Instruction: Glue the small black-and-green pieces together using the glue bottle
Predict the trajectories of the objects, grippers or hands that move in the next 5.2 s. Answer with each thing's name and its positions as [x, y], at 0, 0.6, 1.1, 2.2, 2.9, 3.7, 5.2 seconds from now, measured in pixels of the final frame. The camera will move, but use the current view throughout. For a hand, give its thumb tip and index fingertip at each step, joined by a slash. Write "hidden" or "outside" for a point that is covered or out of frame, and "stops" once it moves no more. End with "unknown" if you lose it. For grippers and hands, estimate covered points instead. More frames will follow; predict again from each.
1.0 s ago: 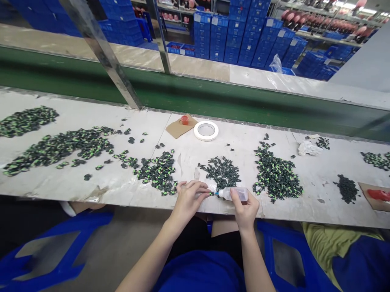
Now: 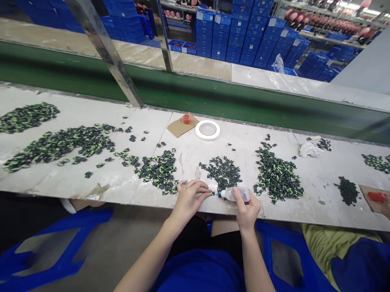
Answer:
small glue bottle with blue tip: [235, 194] [251, 191] [256, 172] stops
small black-and-green piece: [213, 193] [213, 193] [212, 193] [216, 192] [223, 191] [226, 193] [227, 201]
tiny black piece: hidden hidden hidden [238, 183] [230, 189] [228, 192] hidden
left hand: [209, 192]/[208, 192] [209, 192]/[209, 191] [210, 193]/[212, 195] [212, 192]/[216, 189] [221, 194]/[223, 190] [222, 197]/[225, 193] [221, 199]/[226, 201]
right hand: [234, 188]/[234, 197] [253, 189]/[250, 188] [250, 175]/[271, 168] [239, 186]/[232, 181] [232, 189]/[226, 188] [229, 196]/[224, 196] [229, 203]/[225, 202]

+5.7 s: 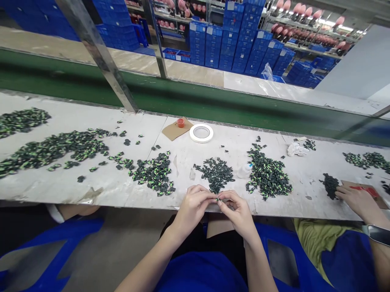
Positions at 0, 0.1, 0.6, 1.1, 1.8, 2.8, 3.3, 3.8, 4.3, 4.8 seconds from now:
small glue bottle with blue tip: [246, 170] [246, 170] [246, 170] [249, 174] [227, 185] [222, 184] [221, 184] [238, 182] [248, 172] [248, 175]
left hand: [213, 197]/[220, 199] [216, 200]/[223, 202] [162, 170]/[177, 168] [180, 171]/[181, 176] [200, 185]/[202, 182] [200, 185]/[202, 185] [200, 184]/[201, 185] [200, 187]/[202, 185] [194, 163]/[197, 163] [211, 184]/[212, 183]
right hand: [218, 201]/[215, 201] [219, 203]/[217, 204] [249, 179]/[264, 168] [238, 176]/[249, 174] [227, 181]/[228, 189] [221, 179]/[224, 191] [221, 179]/[225, 192] [240, 179]/[239, 182] [242, 173]/[258, 169] [218, 196]/[217, 191]

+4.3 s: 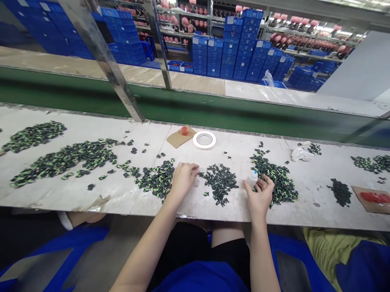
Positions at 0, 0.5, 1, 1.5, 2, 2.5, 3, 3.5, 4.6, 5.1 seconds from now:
small glue bottle with blue tip: [252, 178] [252, 182] [252, 182] [252, 182] [252, 182] [252, 182] [252, 182] [252, 182] [253, 182] [272, 195]
small black-and-green piece: [206, 194] [207, 194] [207, 194] [212, 195] [214, 200] [217, 202] [218, 205] [216, 206] hidden hidden
left hand: [197, 170]/[200, 169] [214, 191]/[215, 190] [208, 195]/[209, 192] [206, 195]/[210, 194] [212, 200]/[214, 198] [214, 204]/[217, 203] [214, 207]/[219, 204] [213, 208]/[217, 205] [173, 159]/[176, 164] [189, 160]/[189, 156]
right hand: [245, 180]/[261, 175] [221, 204]/[220, 198] [223, 200]/[218, 196] [217, 196]/[215, 195] [216, 200]/[215, 200] [219, 207]/[218, 193] [220, 207]/[221, 198] [218, 209]/[217, 203] [249, 184]/[254, 182] [265, 196]/[272, 195]

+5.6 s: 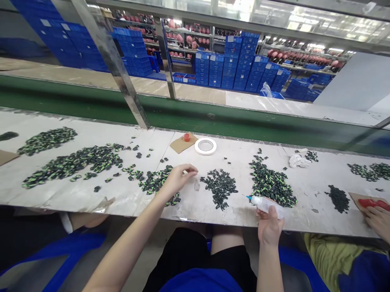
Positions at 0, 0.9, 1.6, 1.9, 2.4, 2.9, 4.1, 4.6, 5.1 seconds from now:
small glue bottle with blue tip: [267, 205] [228, 202] [226, 201] [227, 201] [226, 201] [245, 196] [248, 185] stops
small black-and-green piece: [196, 175] [209, 204] [208, 205] [208, 204] [209, 204] [208, 204] [208, 205] [207, 203] [210, 206]
tiny black piece: hidden hidden hidden hidden hidden hidden hidden [226, 202] [211, 204]
left hand: [196, 172]/[198, 174] [205, 204]/[207, 203] [205, 203]/[207, 203] [205, 204]/[207, 204] [205, 204]/[207, 204] [205, 205]/[207, 204] [205, 205]/[207, 206] [203, 202]/[206, 202] [206, 207]/[211, 205]
right hand: [269, 203]/[264, 201] [227, 197]/[228, 207] [226, 196]/[227, 207] [227, 196]/[227, 206] [226, 196]/[228, 207] [243, 194]/[246, 195] [241, 192]/[250, 189] [226, 200]/[224, 204] [214, 207]/[208, 204]

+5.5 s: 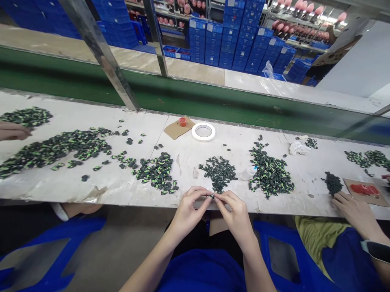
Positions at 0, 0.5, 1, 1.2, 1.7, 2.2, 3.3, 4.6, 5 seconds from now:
small glue bottle with blue tip: [249, 172] [249, 172] [249, 172] [249, 172] [249, 172] [249, 172] [259, 177] [228, 190] [228, 191]
small black-and-green piece: [213, 195] [215, 196] [217, 199] [220, 194] [220, 194] [223, 195] hidden hidden hidden
left hand: [209, 197]/[214, 196] [212, 197]/[216, 195] [215, 200]/[219, 198] [217, 198]/[222, 192] [217, 195]/[221, 193] [218, 197]/[224, 194] [185, 176]/[189, 180] [206, 190]/[207, 186] [205, 191]/[206, 186]
right hand: [215, 198]/[208, 195] [216, 199]/[213, 197] [218, 200]/[215, 201] [222, 198]/[219, 197] [221, 198]/[219, 197] [221, 198]/[220, 198] [249, 177]/[259, 177] [227, 185]/[229, 198] [227, 186]/[229, 199]

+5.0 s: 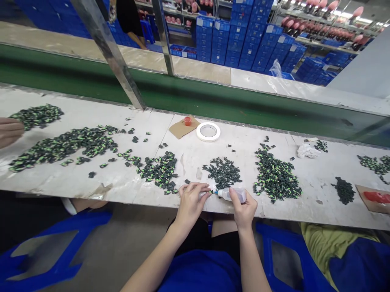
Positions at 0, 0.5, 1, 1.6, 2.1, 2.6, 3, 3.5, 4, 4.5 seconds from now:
small glue bottle with blue tip: [232, 195] [232, 194] [233, 195] [258, 176] [255, 174] stops
small black-and-green piece: [212, 191] [212, 192] [212, 191] [211, 192] [211, 192] [211, 192] [211, 192] [215, 192] [218, 196] [220, 195]
left hand: [209, 192]/[210, 188] [208, 193]/[209, 189] [208, 193]/[209, 189] [206, 177]/[207, 176] [205, 176]/[212, 178] [212, 189]/[218, 192] [210, 192]/[214, 185] [209, 192]/[215, 192] [215, 197]/[219, 195] [216, 198]/[222, 196]
right hand: [231, 189]/[233, 202] [230, 189]/[232, 201] [232, 189]/[234, 201] [248, 175]/[260, 173] [249, 184]/[263, 179] [218, 190]/[213, 189] [222, 189]/[219, 189] [218, 193]/[215, 194] [222, 198]/[220, 201] [221, 200]/[224, 188]

